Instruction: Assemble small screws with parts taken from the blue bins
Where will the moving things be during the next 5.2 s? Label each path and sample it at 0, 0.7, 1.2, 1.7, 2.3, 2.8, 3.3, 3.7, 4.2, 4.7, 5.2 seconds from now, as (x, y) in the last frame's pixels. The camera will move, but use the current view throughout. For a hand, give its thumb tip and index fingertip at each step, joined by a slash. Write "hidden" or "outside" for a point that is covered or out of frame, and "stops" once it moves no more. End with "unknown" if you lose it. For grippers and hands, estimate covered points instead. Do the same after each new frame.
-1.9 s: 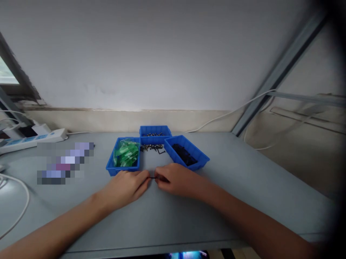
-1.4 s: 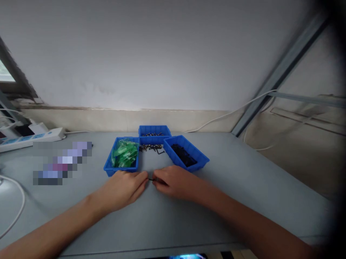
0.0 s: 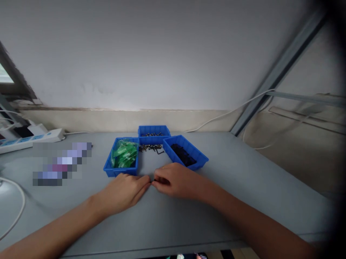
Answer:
left hand: (148, 186)/(144, 189) (144, 185)/(149, 180) (147, 180)/(144, 184) (150, 185)/(148, 187) (148, 185)/(148, 189) (146, 181)/(142, 186) stops
right hand: (156, 186)/(161, 187) (156, 185)/(150, 179) (155, 179)/(155, 179) (153, 183)/(155, 185) (154, 185)/(151, 182) (156, 179)/(158, 180) (166, 178)/(155, 182) (196, 146)/(180, 145) (157, 160)/(156, 161) (157, 157)/(156, 158) (151, 162)/(150, 164)

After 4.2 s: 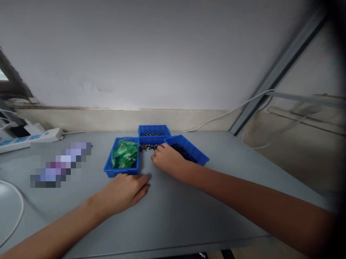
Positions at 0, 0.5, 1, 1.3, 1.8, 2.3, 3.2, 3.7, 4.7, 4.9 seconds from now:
black L-shaped threaded rod: hidden hidden hidden (148, 178) (149, 180) (147, 181) (151, 187) (153, 185) stops
left hand: (147, 186)/(143, 188) (148, 187)/(143, 188) (147, 184)/(144, 186) (147, 184)/(143, 185) (148, 186)/(143, 189) (146, 187)/(142, 190) (146, 200)/(149, 195) (150, 188)/(146, 193) stops
right hand: (158, 160)/(157, 161) (158, 157)/(156, 158) (152, 163)/(151, 164) (150, 182)/(153, 183) (150, 182)/(153, 184) (149, 185)/(152, 184) (154, 188)/(157, 189) (155, 187)/(160, 189) stops

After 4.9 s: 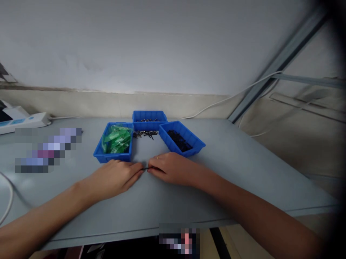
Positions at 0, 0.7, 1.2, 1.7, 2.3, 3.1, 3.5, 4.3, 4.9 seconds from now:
right hand: (150, 171)/(154, 173) (150, 171)/(153, 172) (149, 171)/(152, 172) (148, 169)/(151, 172) (149, 174)/(152, 174) (154, 186)/(152, 173) (148, 172)/(149, 167) (149, 171)/(152, 171) (151, 172)/(152, 171)

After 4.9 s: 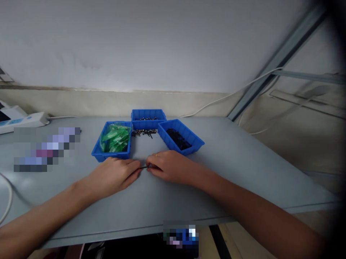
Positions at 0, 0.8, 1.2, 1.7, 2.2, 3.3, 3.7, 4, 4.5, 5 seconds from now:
right hand: (150, 171)/(151, 170) (147, 168)/(150, 168) (147, 169)/(149, 169) (146, 173)/(150, 175) (147, 177)/(151, 175) (149, 168)/(151, 172) (146, 171)/(149, 173) (146, 169)/(151, 172) stops

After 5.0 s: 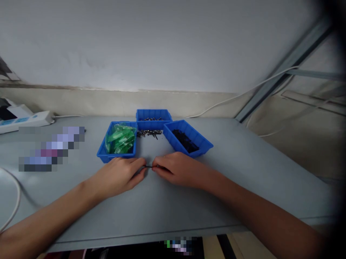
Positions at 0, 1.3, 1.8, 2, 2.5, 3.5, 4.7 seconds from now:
left hand: (145, 170)/(142, 172) (147, 178)/(142, 178) (147, 173)/(141, 174) (148, 173)/(146, 171) (147, 176)/(148, 176) (148, 173)/(145, 174) (149, 176)/(143, 178)

